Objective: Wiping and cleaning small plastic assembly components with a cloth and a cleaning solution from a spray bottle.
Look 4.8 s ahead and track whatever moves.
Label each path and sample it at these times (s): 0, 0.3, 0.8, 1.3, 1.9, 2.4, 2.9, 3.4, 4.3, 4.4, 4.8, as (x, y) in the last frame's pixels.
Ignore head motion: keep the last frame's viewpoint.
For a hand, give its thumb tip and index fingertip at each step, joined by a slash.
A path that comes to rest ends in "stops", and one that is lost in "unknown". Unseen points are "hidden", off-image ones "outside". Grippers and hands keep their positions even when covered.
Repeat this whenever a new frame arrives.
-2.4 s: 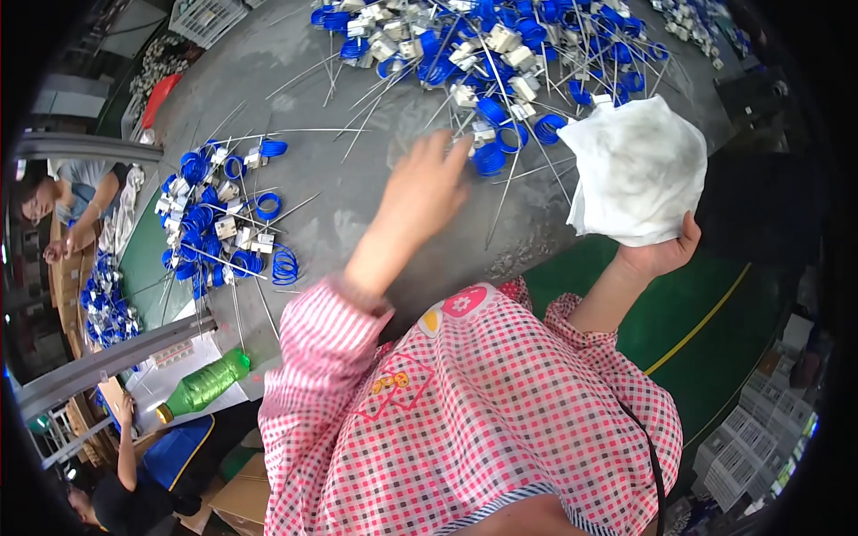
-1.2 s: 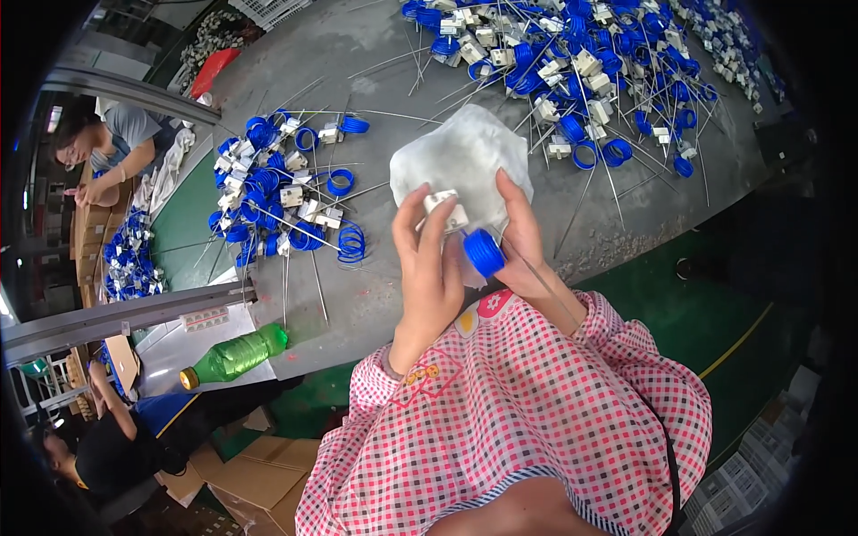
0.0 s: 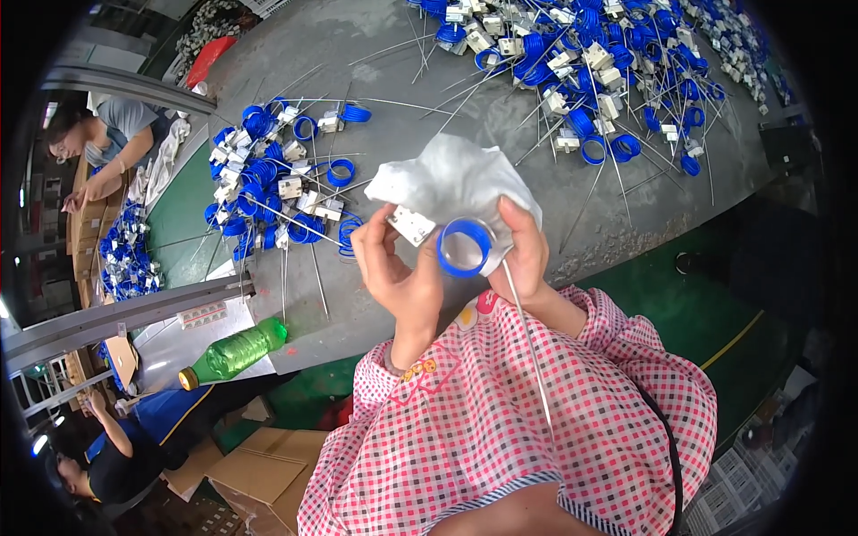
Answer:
white cleaning cloth: (459, 181) (447, 177) (441, 176) (457, 178) (461, 197) (457, 179) (450, 213) (454, 171) (467, 186) (458, 186) (457, 199)
white thermostat with blue coil and metal probe: (414, 228) (408, 230) (404, 231) (399, 221) (368, 190) (443, 204) (390, 191) (386, 194) (434, 244) (439, 243) (454, 260)
left hand: (434, 230)/(388, 203) (429, 233)/(385, 208) (432, 237)/(377, 206) (423, 238)/(369, 200) (375, 201)/(355, 176) (448, 214)/(427, 207) (407, 201)/(371, 201) (400, 207)/(384, 194) (437, 262)/(451, 270) (440, 266)/(457, 274) (449, 287)/(471, 292)
right hand: (509, 200)/(478, 176) (496, 214)/(478, 183) (479, 204)/(457, 162) (495, 184)/(469, 159) (501, 170)/(471, 156) (493, 173)/(459, 164) (479, 193)/(442, 180) (454, 211)/(443, 174) (524, 188)/(474, 175) (508, 206)/(468, 184) (472, 231)/(461, 220)

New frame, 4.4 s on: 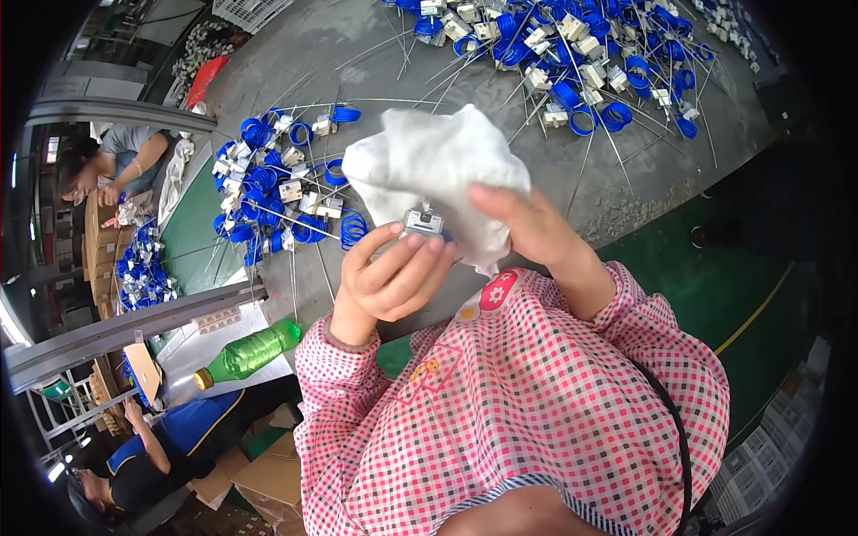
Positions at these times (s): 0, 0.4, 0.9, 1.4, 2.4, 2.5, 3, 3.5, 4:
white thermostat with blue coil and metal probe: (424, 224) (441, 240) stops
left hand: (431, 248)/(445, 253) (442, 269)/(463, 271) (437, 276)/(457, 271) (435, 272)/(453, 273) (436, 263)/(457, 264) (436, 262)/(456, 265) (436, 266)/(455, 265) stops
right hand: (486, 180)/(448, 165) (453, 209)/(444, 200) (453, 209)/(441, 196) (451, 198)/(442, 186) (448, 214)/(424, 165) stops

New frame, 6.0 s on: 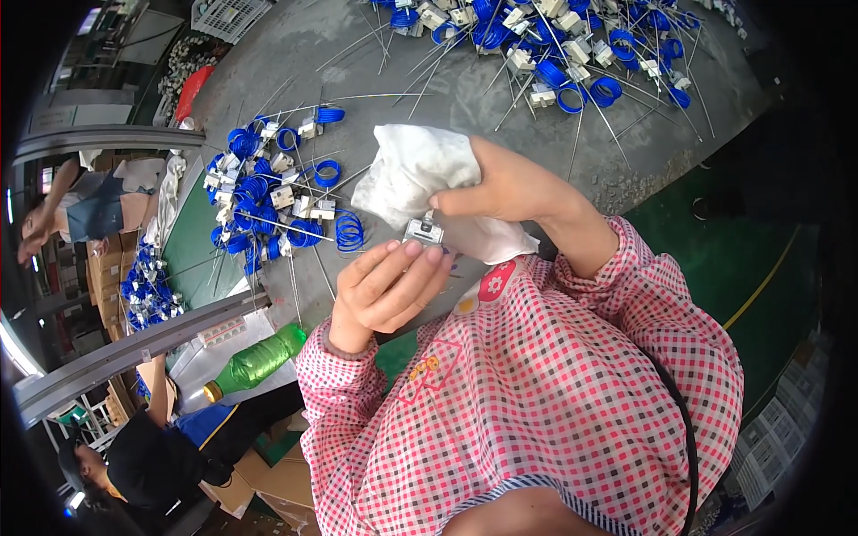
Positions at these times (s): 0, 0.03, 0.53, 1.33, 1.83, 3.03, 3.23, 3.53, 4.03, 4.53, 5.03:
white cleaning cloth: (420, 174) (420, 174) (426, 168) (626, 99) (651, 129) (455, 114) (451, 120) (449, 127) (454, 114) (478, 146) (499, 108)
white thermostat with blue coil and metal probe: (424, 233) (424, 233) (418, 228) (240, 199) hidden hidden hidden hidden hidden hidden hidden
white thermostat with blue coil and metal probe: hidden hidden hidden hidden (396, 2) (403, 153) (393, 158) (375, 159) (390, 164) (364, 117) (409, 149)
right hand: (438, 212)/(407, 164) (437, 212)/(407, 162) (435, 189)/(409, 160) (704, 116)/(681, 73) (713, 139)/(698, 109) (451, 168)/(441, 127) (444, 179)/(432, 142) (447, 191)/(442, 147) (458, 151)/(447, 104) (505, 114)/(485, 98) (515, 107)/(502, 77)

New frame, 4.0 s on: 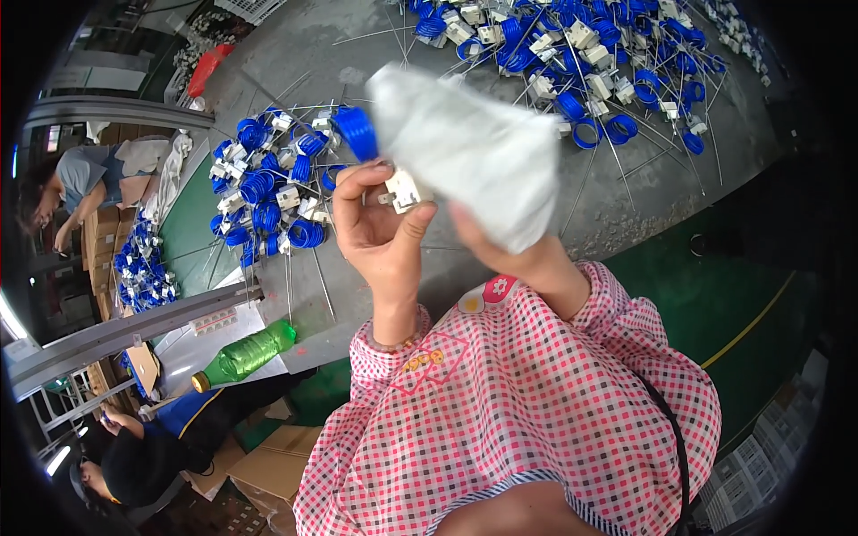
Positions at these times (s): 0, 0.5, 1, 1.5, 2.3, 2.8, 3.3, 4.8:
white cleaning cloth: (472, 150) (490, 177) (517, 147) (477, 170) (485, 182) (477, 177) (576, 139) (504, 159)
white thermostat with blue coil and metal probe: (401, 189) (380, 136) (420, 172) (388, 177) (383, 166) (381, 161) (386, 172) (444, 205)
left hand: (433, 206)/(380, 175) (397, 159)/(347, 122) (446, 187)/(423, 154) (416, 197)/(398, 167) (392, 191)/(399, 165) (399, 186)/(396, 155) (372, 200)/(400, 158) (460, 220)/(434, 206)
right hand: (470, 188)/(466, 139) (522, 149)/(503, 128) (534, 148)/(525, 114) (465, 215)/(450, 179) (506, 206)/(509, 148) (456, 221)/(459, 174) (649, 134)/(624, 98) (485, 190)/(482, 139)

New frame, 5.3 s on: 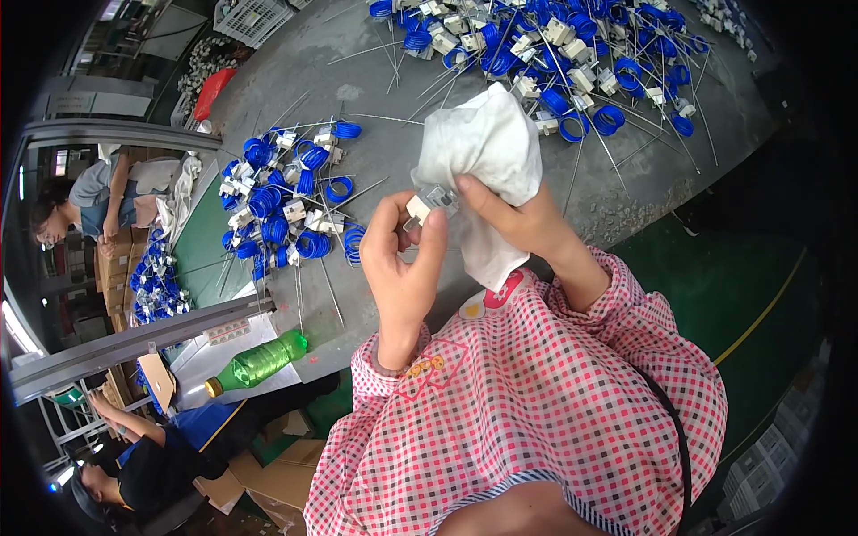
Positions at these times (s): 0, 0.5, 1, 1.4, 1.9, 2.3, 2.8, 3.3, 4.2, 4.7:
white cleaning cloth: (483, 158) (484, 163) (501, 157) (476, 153) (542, 135) (660, 138) (695, 169) (690, 157) (664, 113) (670, 114)
white thermostat with blue coil and metal probe: (430, 204) (430, 207) (409, 212) (420, 205) (381, 213) (264, 199) hidden hidden hidden hidden
white thermostat with blue coil and metal probe: hidden hidden hidden hidden hidden hidden hidden hidden (398, 5) (291, 27)
left hand: (440, 214)/(425, 205) (434, 214)/(423, 203) (404, 212)/(405, 204) (422, 212)/(412, 206) (378, 216)/(360, 202) (278, 178)/(262, 193) (414, 71)/(391, 56) (376, 77)/(370, 78) (406, 4)/outside (316, 20)/(287, 16)
right hand: (468, 184)/(459, 148) (469, 189)/(462, 146) (506, 143)/(503, 105) (453, 199)/(454, 133) (546, 125)/(553, 102) (715, 157)/(696, 122) (743, 200)/(726, 162) (741, 189)/(726, 154) (726, 144)/(712, 114) (716, 138)/(702, 112)

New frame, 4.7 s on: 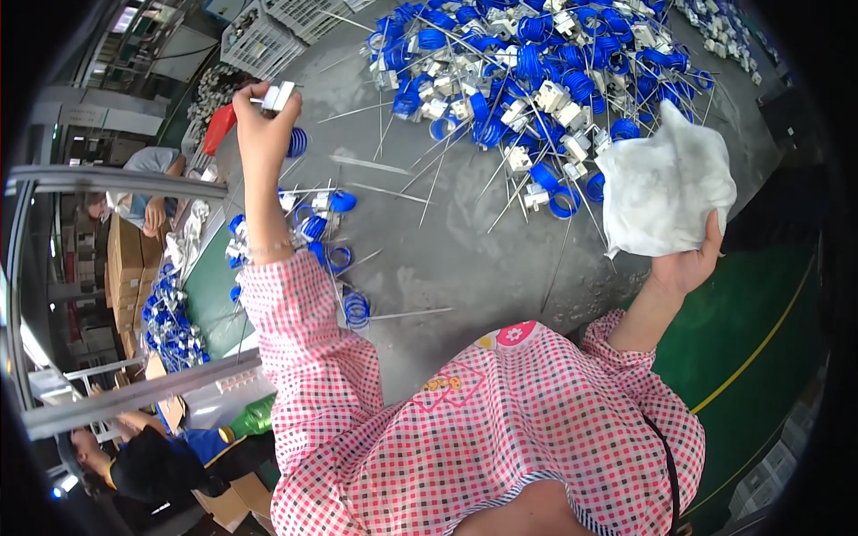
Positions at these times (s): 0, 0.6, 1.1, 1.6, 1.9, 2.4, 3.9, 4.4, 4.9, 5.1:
white cleaning cloth: (666, 185) (464, 302) (429, 363) (429, 348) (443, 359) (451, 370) (460, 370) (463, 358) (461, 357) (471, 343)
white thermostat with blue coil and metal probe: (279, 99) (401, 336) (414, 377) (415, 369) (417, 369) (407, 369) (386, 369) (393, 368) (391, 363) (381, 353)
left hand: (303, 93)/(275, 86) (414, 352)/(387, 318) (434, 383)/(393, 358) (436, 376)/(396, 357) (435, 373)/(402, 358) (428, 374)/(390, 361) (387, 386)/(367, 354) (384, 385)/(376, 354) (368, 379)/(374, 346) (360, 377)/(372, 335)
right hand: (714, 213)/(702, 178) (475, 342)/(476, 280) (443, 385)/(427, 358) (440, 368)/(432, 347) (441, 374)/(434, 357) (449, 382)/(445, 368) (460, 383)/(460, 355) (484, 358)/(477, 321) (482, 352)/(476, 322) (499, 328)/(488, 296)

